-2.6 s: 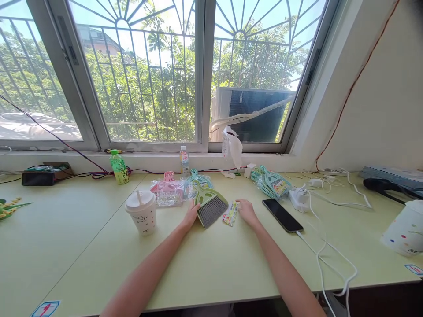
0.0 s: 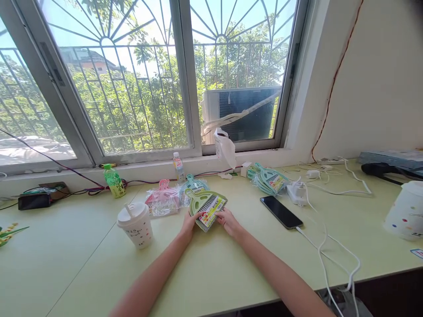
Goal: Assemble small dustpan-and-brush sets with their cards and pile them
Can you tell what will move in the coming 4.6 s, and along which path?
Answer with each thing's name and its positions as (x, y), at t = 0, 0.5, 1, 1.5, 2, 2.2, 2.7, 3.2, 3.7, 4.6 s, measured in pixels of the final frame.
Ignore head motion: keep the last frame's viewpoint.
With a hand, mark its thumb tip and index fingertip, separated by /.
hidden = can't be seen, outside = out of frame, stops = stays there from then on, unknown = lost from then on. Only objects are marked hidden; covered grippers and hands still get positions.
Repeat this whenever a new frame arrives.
green dustpan and brush set: (206, 207) (206, 203) (215, 206) (214, 206) (214, 206) (212, 206) (212, 207) (212, 207) (212, 205) (203, 211)
colourful label card: (211, 212) (213, 207) (221, 209) (220, 209) (219, 208) (218, 208) (218, 208) (218, 209) (218, 206) (211, 212)
clear plastic sleeve: (164, 201) (164, 201) (164, 201) (164, 201) (166, 201) (169, 198) (172, 197) (178, 197) (176, 195) (186, 193)
left hand: (204, 211)/(199, 206) (186, 202)/(189, 202) (192, 213)/(194, 218) (188, 208)/(188, 198) (183, 208)/(185, 206) (178, 207)/(182, 206) (178, 210)/(187, 204) (182, 212)/(188, 211) (176, 213)/(184, 202) (181, 212)/(190, 197)

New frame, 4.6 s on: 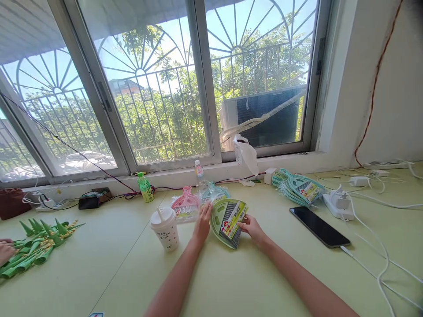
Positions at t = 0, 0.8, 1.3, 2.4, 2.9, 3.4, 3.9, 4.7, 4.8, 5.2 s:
green dustpan and brush set: (226, 218) (228, 215) (231, 212) (236, 209) (234, 207) (225, 205) (228, 210) (233, 213) (233, 212) (235, 209)
colourful label card: (234, 220) (236, 215) (239, 213) (242, 212) (238, 213) (228, 212) (231, 213) (235, 222) (235, 221) (238, 218)
clear plastic sleeve: (208, 199) (214, 200) (218, 200) (231, 206) (233, 208) (226, 209) (229, 213) (233, 217) (233, 216) (236, 212)
right hand: (235, 223)/(236, 216) (237, 219)/(238, 214) (241, 217)/(242, 213) (241, 216)/(244, 212) (239, 219)/(243, 215) (250, 210)/(249, 210) (247, 213)/(246, 214) (245, 216)/(247, 205) (246, 217)/(248, 206) (247, 216)/(253, 206)

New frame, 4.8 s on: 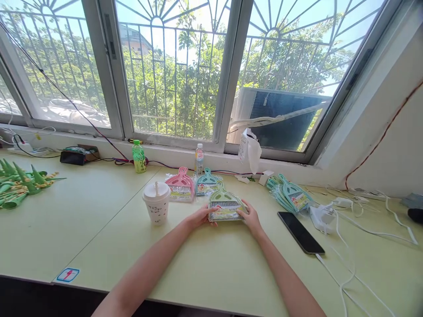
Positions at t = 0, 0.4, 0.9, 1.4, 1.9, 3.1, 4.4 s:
green dustpan and brush set: (225, 203) (227, 200) (230, 200) (210, 185) stops
colourful label card: (225, 211) (226, 208) (225, 207) (206, 191) (213, 192) stops
clear plastic sleeve: (225, 206) (227, 203) (229, 203) (209, 188) stops
teal dustpan: (293, 196) (293, 196) (293, 196) (293, 196) (293, 196) (267, 186) (228, 202)
teal hand brush: (295, 195) (295, 195) (295, 195) (295, 195) (295, 195) (268, 184) (229, 199)
colourful label card: (299, 202) (299, 202) (299, 202) (299, 202) (299, 202) hidden (233, 208)
left hand: (219, 208)/(220, 204) (217, 206)/(214, 199) (203, 203)/(207, 197) (198, 197)/(204, 186) (207, 203)/(210, 197) (211, 201)/(214, 200) (214, 206)/(218, 195)
right hand: (237, 209)/(241, 200) (239, 209)/(246, 201) (240, 209)/(250, 199) (222, 194)/(227, 187) (243, 185)/(246, 180) (264, 190)/(264, 192) (236, 206)/(240, 203)

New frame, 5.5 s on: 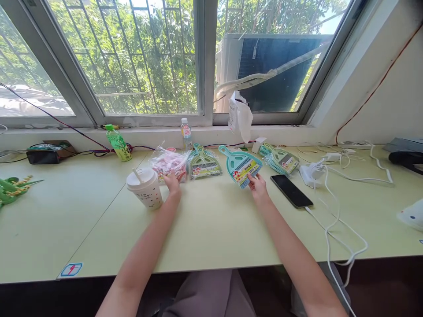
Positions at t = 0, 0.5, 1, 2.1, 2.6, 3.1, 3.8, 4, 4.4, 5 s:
teal dustpan: (241, 166) (236, 170) (233, 172) (222, 193) (222, 193) (222, 193) (220, 197) (210, 185) (220, 202) (230, 199)
teal hand brush: (241, 164) (235, 168) (233, 169) (221, 190) (222, 189) (222, 189) (230, 189) (240, 190) (256, 192) (242, 191)
colourful label card: (246, 172) (241, 174) (239, 176) (264, 174) stops
left hand: (173, 169)/(168, 168) (170, 168)/(188, 166) (186, 167)/(193, 166) (210, 180)/(212, 186) (210, 181)/(213, 187) (210, 179)/(212, 186) (211, 179)/(214, 185) (199, 174)/(199, 181) (208, 185)/(201, 193) (219, 191)/(212, 201)
right hand: (247, 174)/(252, 172) (242, 175)/(247, 173) (241, 176)/(245, 174) (262, 184)/(272, 166) unknown

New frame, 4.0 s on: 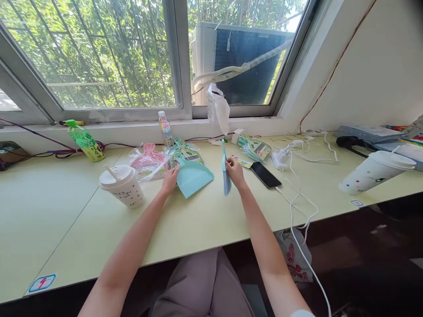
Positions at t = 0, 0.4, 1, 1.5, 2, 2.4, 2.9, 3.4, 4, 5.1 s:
teal dustpan: (192, 178) (203, 192) (212, 188) (214, 188) (216, 189) (216, 188) (208, 182) (203, 176) (203, 176) (200, 173)
teal hand brush: (220, 179) (235, 179) (222, 179) (214, 188) (216, 189) (215, 189) (208, 180) (202, 172) (202, 172) (199, 170)
colourful label card: (245, 164) (245, 164) (245, 164) (245, 164) (245, 164) (245, 164) (245, 164) (233, 167) (230, 169) (204, 180)
left hand: (180, 168)/(181, 175) (190, 178)/(184, 186) (201, 182)/(195, 193) (192, 182)/(200, 178) (195, 185)/(202, 183) (195, 184)/(202, 182) (206, 184)/(206, 175) (189, 171)/(194, 171) (190, 172)/(194, 170) (201, 182)/(198, 170)

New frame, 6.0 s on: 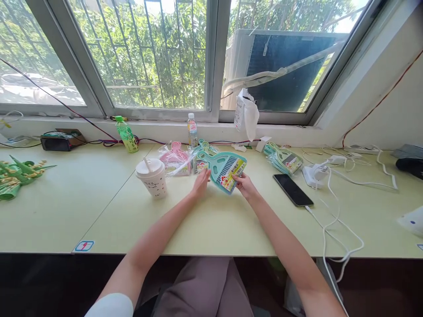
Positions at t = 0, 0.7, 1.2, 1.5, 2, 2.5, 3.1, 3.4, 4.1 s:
clear plastic sleeve: (178, 161) (188, 158) (190, 160) (186, 161) (187, 158) (201, 153) (200, 155) (201, 156) (203, 158)
left hand: (212, 170)/(214, 168) (188, 170)/(197, 171) (191, 169)/(194, 167) (184, 162)/(184, 160) (184, 162)/(184, 161) (204, 167)/(200, 160) (191, 164)/(176, 161) unknown

